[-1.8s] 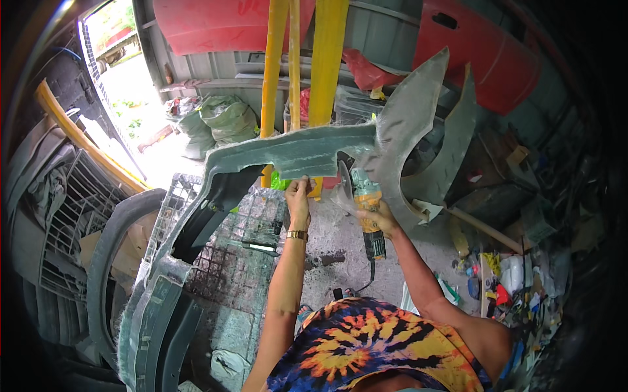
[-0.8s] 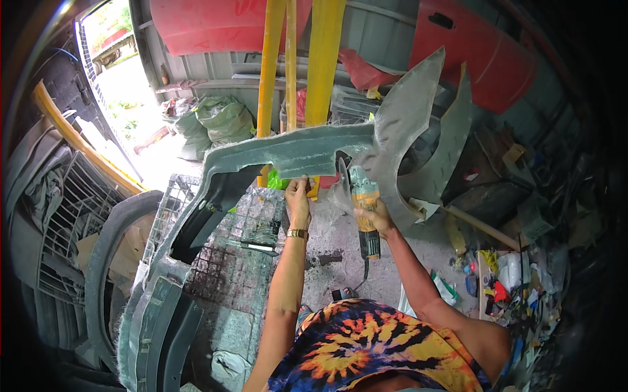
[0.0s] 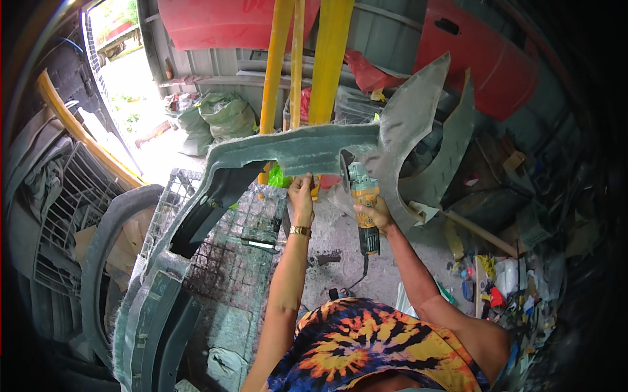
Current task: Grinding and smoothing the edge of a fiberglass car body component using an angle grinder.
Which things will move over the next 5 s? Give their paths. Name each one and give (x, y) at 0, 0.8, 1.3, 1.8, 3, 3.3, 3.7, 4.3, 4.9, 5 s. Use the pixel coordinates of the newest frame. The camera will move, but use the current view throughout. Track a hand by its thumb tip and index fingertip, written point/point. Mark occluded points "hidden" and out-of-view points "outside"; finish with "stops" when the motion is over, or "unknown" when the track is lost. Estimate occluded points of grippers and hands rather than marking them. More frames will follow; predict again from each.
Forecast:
orange and silver angle grinder: (365, 203) (373, 227) (369, 216) (367, 225) (388, 204) (379, 203) (373, 192) (370, 188) stops
left hand: (308, 173)/(313, 178) (304, 189)/(307, 193) (375, 258)/(366, 242) (369, 267)/(366, 251) (290, 178)/(302, 183) (277, 177)/(283, 188) (274, 178)/(279, 182) (272, 177)/(275, 180) (268, 177)/(271, 179) (267, 177)/(270, 179)
right hand: (357, 207)/(358, 198) (363, 233)/(366, 223) (364, 218)/(369, 207) (370, 236)/(360, 222) (377, 208)/(382, 200) (371, 209)/(380, 197) (369, 202)/(375, 184) (367, 198)/(374, 181) stops

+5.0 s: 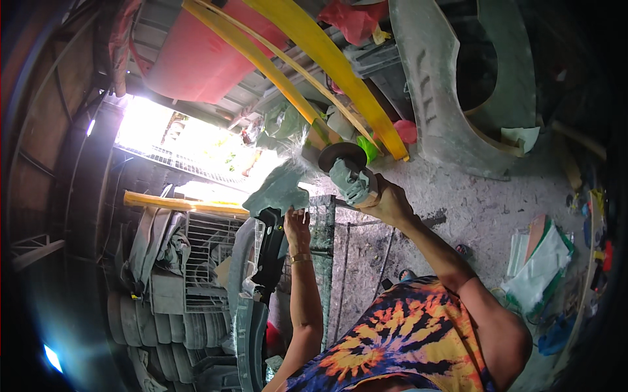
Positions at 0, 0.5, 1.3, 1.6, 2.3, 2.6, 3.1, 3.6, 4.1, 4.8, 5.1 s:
orange and silver angle grinder: (360, 191) (359, 189) (356, 186) (354, 184) (344, 182) (382, 155) (438, 177) (447, 190) (384, 179) (371, 180) (368, 181)
left hand: (287, 208)/(292, 207) (288, 207)/(292, 206) (290, 207)/(294, 203) (291, 207)/(294, 202) (293, 209)/(298, 204) (296, 207)/(297, 203) (328, 207)/(348, 201) (376, 200)/(379, 202) (303, 204)/(318, 200) (308, 196)/(315, 203) (307, 197)/(314, 203)
right hand: (360, 207)/(367, 178) (360, 207)/(367, 176) (356, 202)/(364, 177) (356, 201)/(363, 175) (349, 197)/(356, 173) (374, 170)/(385, 146) (427, 192)/(434, 175) (433, 202)/(441, 189) (376, 193)/(388, 169) (365, 194)/(378, 170) (362, 196)/(375, 173)

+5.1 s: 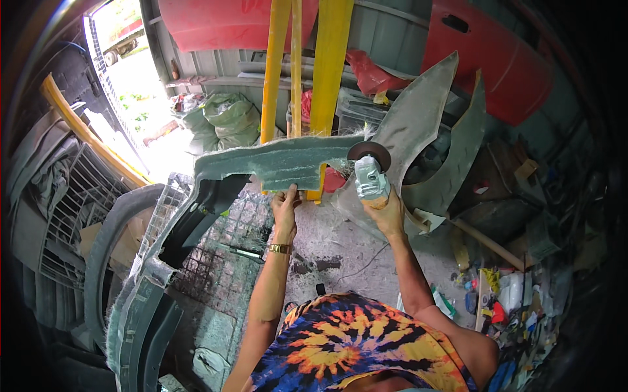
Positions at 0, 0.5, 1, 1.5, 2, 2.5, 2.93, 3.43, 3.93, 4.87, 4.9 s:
orange and silver angle grinder: (373, 191) (378, 205) (371, 200) (367, 199) (362, 201) (376, 221) (372, 236) (369, 222) (370, 217) (363, 220) (363, 220)
left hand: (294, 184)/(295, 193) (288, 192)/(294, 196) (292, 185)/(294, 190) (293, 185)/(295, 191) (294, 183)/(295, 191) (304, 204)/(303, 212) (370, 274)/(365, 250) (320, 220)/(323, 216) (297, 188)/(303, 196) (293, 185)/(300, 191) (293, 185)/(300, 190)
right hand: (364, 201)/(380, 187) (367, 214)/(385, 203) (361, 207)/(380, 195) (357, 209)/(376, 197) (352, 211)/(372, 198) (366, 228)/(378, 215) (370, 234)/(365, 225) (363, 219)/(363, 217) (362, 212)/(364, 207) (353, 218)/(356, 211) (353, 217)/(357, 211)

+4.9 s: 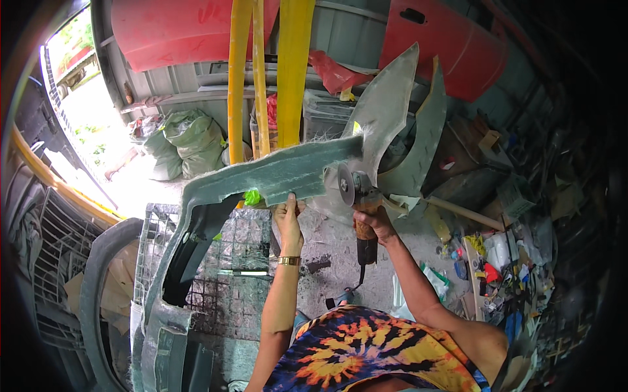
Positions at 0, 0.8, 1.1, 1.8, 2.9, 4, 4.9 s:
orange and silver angle grinder: (366, 216) (364, 212) (364, 212) (379, 223) (370, 197) (357, 196) (364, 195)
left hand: (290, 195)/(298, 199) (292, 195)/(298, 199) (290, 195)/(298, 199) (383, 265)/(373, 248) (301, 190)/(310, 198) stops
right hand: (357, 216)/(357, 208) (356, 212)/(355, 204) (357, 212)/(357, 205) (377, 219)/(374, 210) (359, 203)/(374, 189) (351, 208)/(363, 192) (356, 207)/(368, 190)

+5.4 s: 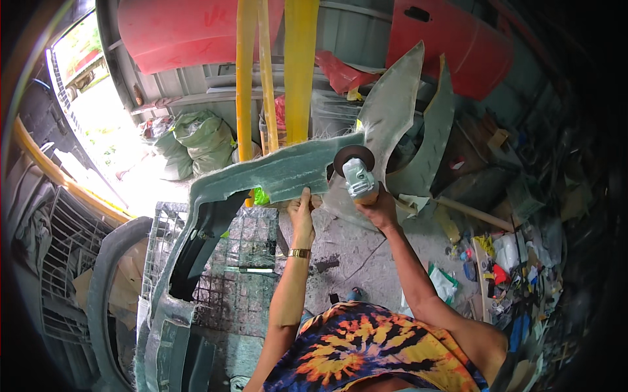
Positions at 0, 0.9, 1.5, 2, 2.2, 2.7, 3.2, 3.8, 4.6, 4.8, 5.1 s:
orange and silver angle grinder: (363, 190) (365, 192) (386, 196) (381, 199) (361, 200) (370, 208) (385, 218) (389, 196) (406, 146) (405, 145) (401, 142)
right hand: (357, 203)/(368, 187) (360, 205)/(372, 189) (377, 206)/(392, 192) (374, 209)/(385, 195) (354, 208)/(369, 194) (362, 215)/(377, 204) (375, 225)/(381, 215) (389, 203)/(392, 186) (399, 157)/(395, 142) (395, 154)/(394, 143) (392, 148)/(393, 138)

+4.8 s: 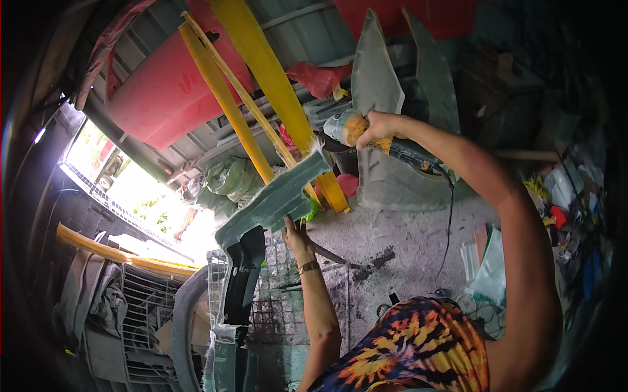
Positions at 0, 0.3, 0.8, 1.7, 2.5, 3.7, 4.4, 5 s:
orange and silver angle grinder: (372, 135) (370, 132) (370, 132) (370, 136) (412, 160) (400, 239) (403, 239) (421, 247)
left hand: (285, 217)/(289, 216) (286, 218)/(289, 215) (286, 217)/(290, 216) (286, 216)/(288, 214) (290, 216)/(304, 220) (409, 384)/(417, 386) (379, 375)/(381, 375) (362, 363)/(367, 361)
right hand: (361, 151)/(363, 137) (358, 145)/(363, 131) (359, 145)/(364, 131) (357, 150)/(360, 139) (404, 162)/(401, 156) (381, 251)/(382, 252) (389, 239)/(393, 241) (413, 248)/(414, 243)

